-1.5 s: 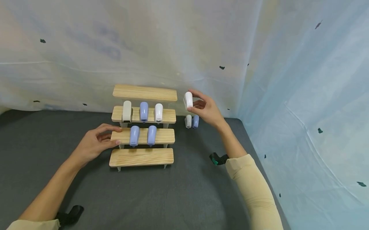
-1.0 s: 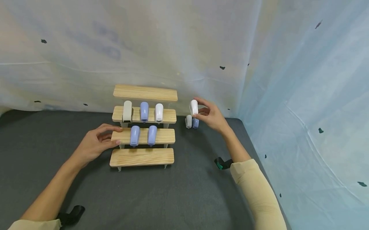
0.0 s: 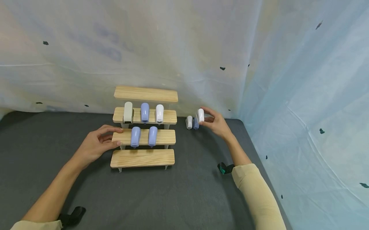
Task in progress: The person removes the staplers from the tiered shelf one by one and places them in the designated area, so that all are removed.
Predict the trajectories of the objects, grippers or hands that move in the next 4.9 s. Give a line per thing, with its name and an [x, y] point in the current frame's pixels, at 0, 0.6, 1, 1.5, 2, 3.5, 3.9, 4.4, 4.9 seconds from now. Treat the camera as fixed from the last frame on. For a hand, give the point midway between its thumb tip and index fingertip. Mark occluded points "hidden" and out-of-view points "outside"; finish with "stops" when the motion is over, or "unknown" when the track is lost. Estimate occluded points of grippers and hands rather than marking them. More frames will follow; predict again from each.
small white stapler: [200, 116] [203, 117] [204, 119] [204, 121] stops

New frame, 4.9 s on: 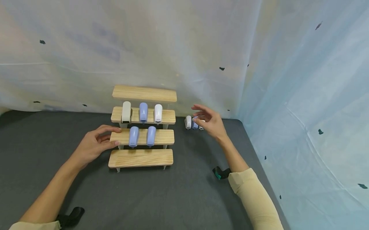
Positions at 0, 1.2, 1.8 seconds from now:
right hand: [191, 113] [167, 111] [159, 112]

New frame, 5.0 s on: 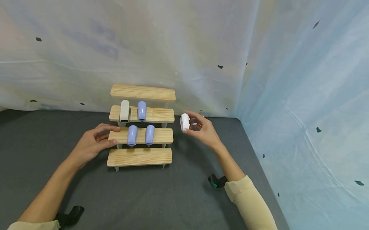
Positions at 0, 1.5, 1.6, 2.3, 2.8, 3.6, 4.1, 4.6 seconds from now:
small white stapler: [184, 122] [190, 132] [190, 132] [188, 134] stops
right hand: [182, 122] [187, 131] [188, 132] [186, 133] [186, 133] [192, 127] [191, 124] [185, 120]

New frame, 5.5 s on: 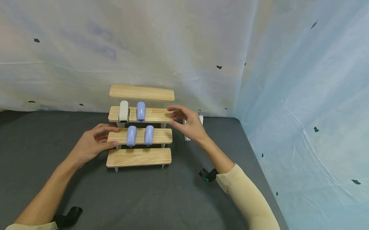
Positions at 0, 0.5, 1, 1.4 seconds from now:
right hand: [166, 115] [157, 113] [150, 112] [144, 110]

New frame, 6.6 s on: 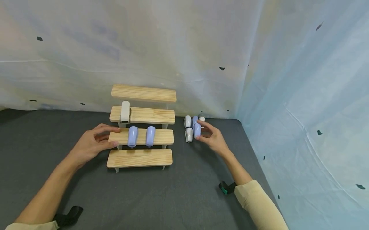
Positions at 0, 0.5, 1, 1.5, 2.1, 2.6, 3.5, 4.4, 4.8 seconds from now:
right hand: [195, 130] [195, 132] [194, 133] [194, 134] [193, 134] [197, 132] [194, 125] [183, 120] [178, 119]

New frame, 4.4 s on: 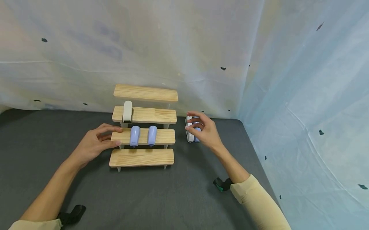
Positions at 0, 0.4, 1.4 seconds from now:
right hand: [185, 120] [179, 119] [157, 114]

